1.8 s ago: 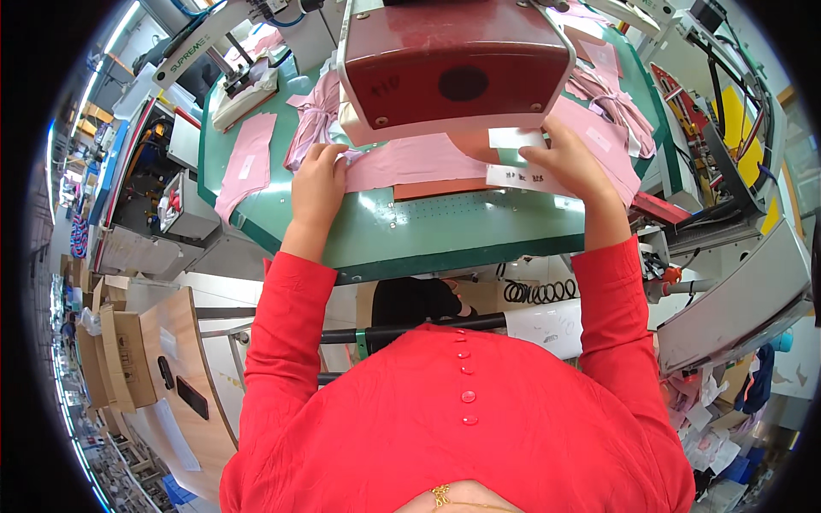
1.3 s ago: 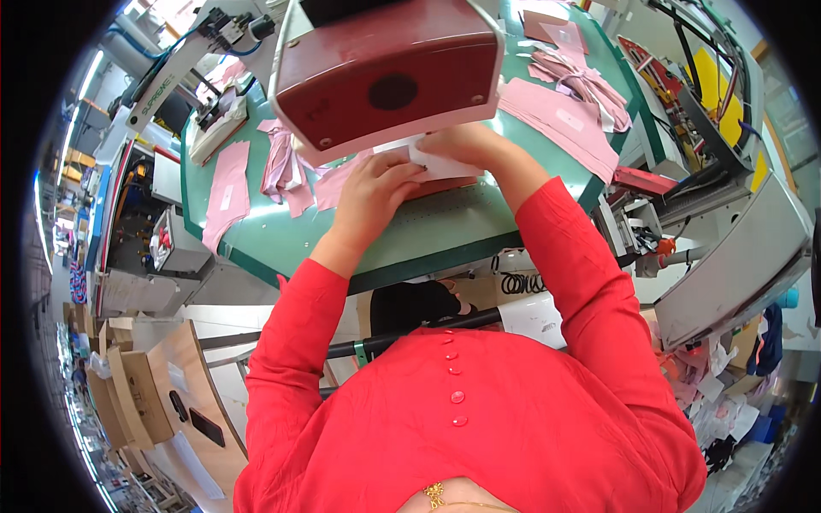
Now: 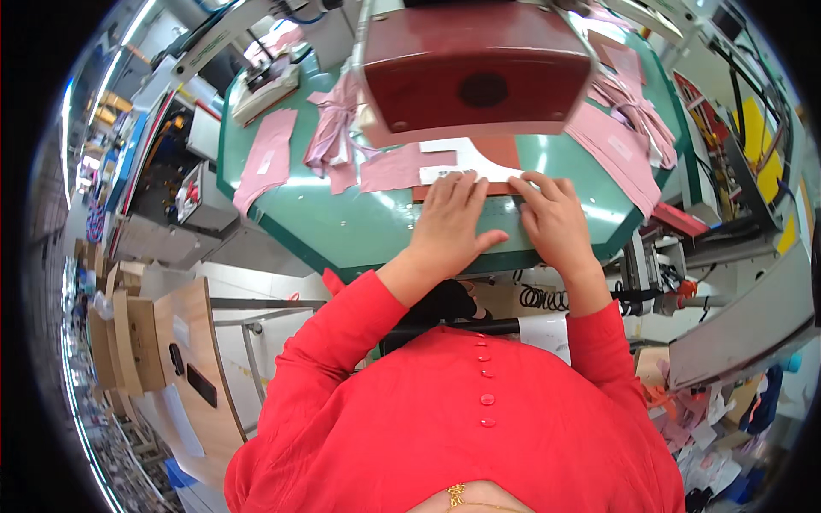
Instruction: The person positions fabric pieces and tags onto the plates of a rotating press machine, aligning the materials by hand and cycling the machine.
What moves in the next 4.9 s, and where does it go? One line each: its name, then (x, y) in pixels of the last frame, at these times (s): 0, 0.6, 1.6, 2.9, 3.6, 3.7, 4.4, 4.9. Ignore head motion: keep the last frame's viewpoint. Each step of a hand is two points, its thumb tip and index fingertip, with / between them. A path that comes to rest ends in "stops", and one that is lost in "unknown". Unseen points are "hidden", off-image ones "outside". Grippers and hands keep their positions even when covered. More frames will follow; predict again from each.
small clear transfer label: hidden hidden (365, 125) (446, 158) (446, 158) (446, 158) (445, 158) (438, 158)
left hand: (498, 234)/(483, 179) (503, 235)/(484, 179) (368, 123)/(364, 116) (435, 156)/(431, 152) (435, 156)/(431, 152) (436, 157)/(432, 153) (436, 159)/(430, 154) (414, 148)/(414, 138)
right hand: (528, 205)/(515, 182) (531, 205)/(518, 180) (477, 175)/(477, 168) (478, 179)/(462, 172) (476, 178)/(462, 173) (475, 177)/(462, 172) (474, 176)/(460, 167) (476, 175)/(459, 166)

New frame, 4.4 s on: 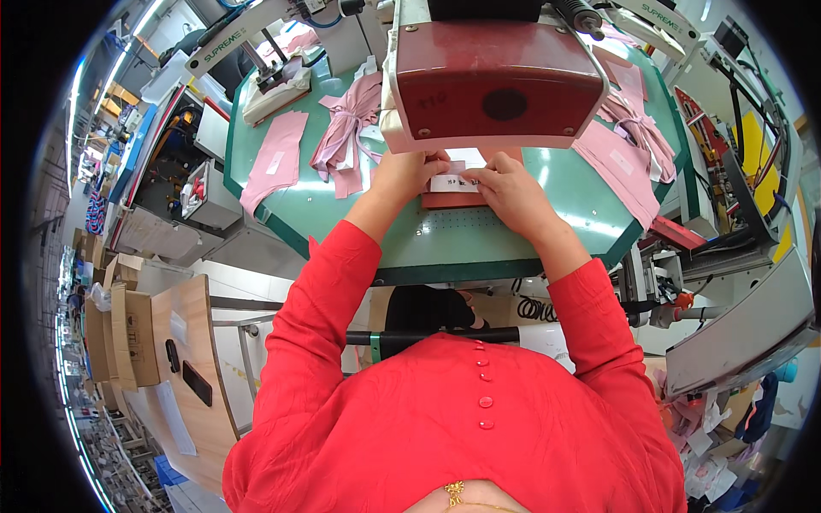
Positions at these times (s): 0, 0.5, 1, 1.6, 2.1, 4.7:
white notched template card: (471, 165) (468, 166) (470, 166) (471, 167) (471, 168) (630, 305)
small clear transfer label: (454, 167) (446, 167) (447, 166) (452, 167) (449, 167) (343, 166)
left hand: (445, 167)/(440, 163) (424, 157)/(424, 147) (443, 150)/(438, 136) (445, 155)/(440, 143) (443, 170)/(437, 156) (316, 330)/(306, 326)
right hand: (482, 186)/(469, 177) (484, 185)/(468, 175) (484, 185)/(468, 175) (482, 186)/(468, 175) (484, 184)/(481, 174) (627, 312)/(639, 311)

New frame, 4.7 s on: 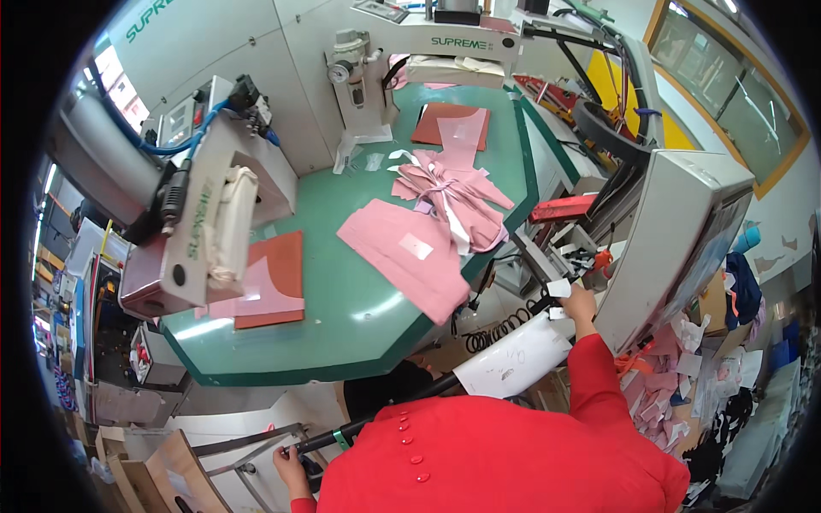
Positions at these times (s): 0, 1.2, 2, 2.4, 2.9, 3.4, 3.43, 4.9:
white notched template card: (558, 292) (400, 263) (432, 245) (545, 170) (543, 217) (531, 227) (525, 231) (382, 253)
pink fabric panel with label: (460, 136) (342, 260) (367, 273) (463, 149) (491, 196) (464, 200) stops
pink fabric panel: hidden hidden hidden hidden (257, 320) (257, 320) (257, 320) (334, 274)
left hand: (293, 446)/(284, 446) (292, 282)/(287, 275) (315, 273)/(314, 270) (408, 143)/(407, 134) (443, 172)/(434, 158) (374, 232)/(372, 216) (345, 255)/(341, 242) (311, 287)/(302, 275)
right hand: (558, 300)/(570, 292) (413, 252)/(407, 247) (436, 246)/(432, 240) (530, 168)/(535, 163) (527, 223)/(531, 218) (519, 222)/(525, 217) (514, 226)/(520, 220) (370, 255)/(372, 239)

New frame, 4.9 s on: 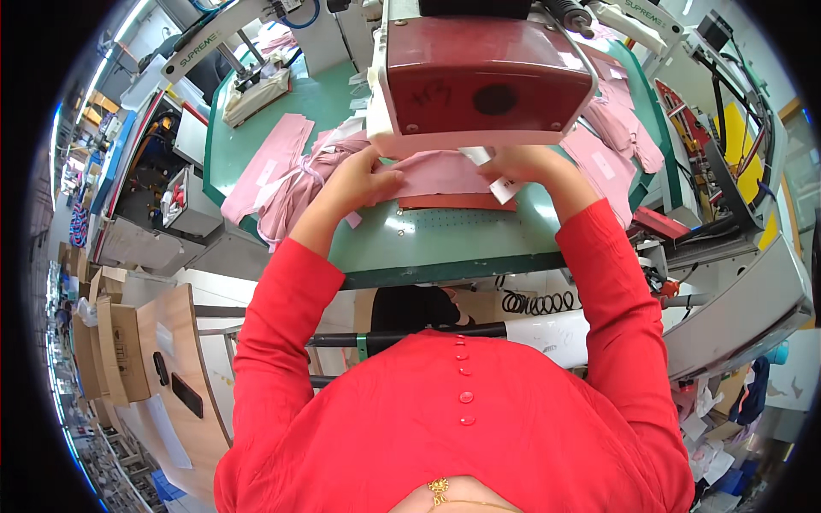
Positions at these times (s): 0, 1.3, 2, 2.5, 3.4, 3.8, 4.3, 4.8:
white notched template card: (494, 176) (512, 172) (496, 184) (498, 186) (503, 186) (540, 174) (541, 163) (468, 169)
pink fabric panel: (436, 174) (431, 177) (436, 177) (439, 181) (446, 179) (433, 174) (396, 180) (396, 180)
left hand: (402, 179)/(394, 164) (374, 166)/(377, 156) (423, 155)/(426, 135) (435, 140)/(436, 130) (442, 188)/(442, 151) (412, 193)/(403, 152) (530, 262)/(544, 227) (441, 198)/(445, 182)
right hand: (483, 172)/(488, 157) (510, 185)/(505, 156) (517, 181)/(510, 171) (512, 187)/(514, 183) (505, 200)/(517, 168) (537, 189)/(561, 170) (565, 160)/(557, 138) (486, 146)/(469, 132)

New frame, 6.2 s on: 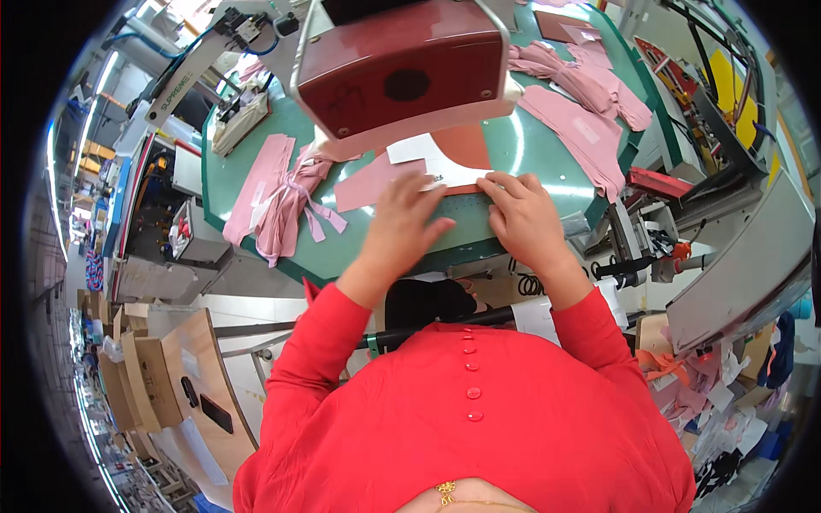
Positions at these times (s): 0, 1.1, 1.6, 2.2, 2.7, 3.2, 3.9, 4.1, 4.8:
small clear transfer label: hidden hidden hidden (350, 110) (350, 105) (396, 154) (418, 168) stops
left hand: (446, 224)/(441, 188) (484, 237)/(458, 186) (483, 239)/(459, 189) (344, 114)/(341, 105) (346, 109)/(344, 105) (384, 157)/(387, 148) (406, 170)/(402, 164) (406, 170)/(402, 162) (397, 167)/(399, 147)
right hand: (498, 205)/(486, 184) (504, 204)/(489, 180) (462, 173)/(455, 169) (459, 178)/(455, 173) (462, 180)/(454, 175) (455, 183)/(433, 177) stops

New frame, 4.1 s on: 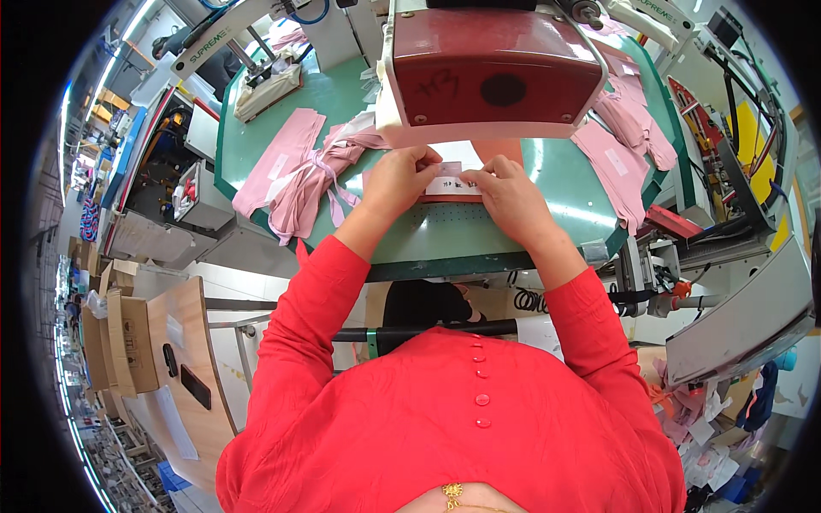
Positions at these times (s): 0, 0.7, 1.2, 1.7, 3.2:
white notched template card: (467, 164) (466, 165) (466, 165) (467, 167) (629, 288)
left hand: (438, 169)/(434, 160) (428, 165)/(432, 145) (428, 162)/(432, 142) (438, 142)/(436, 139) (308, 328)/(301, 325)
right hand: (484, 188)/(466, 177) (485, 189)/(466, 178) (484, 186)/(471, 176) (486, 185)/(483, 167) (628, 298)/(641, 294)

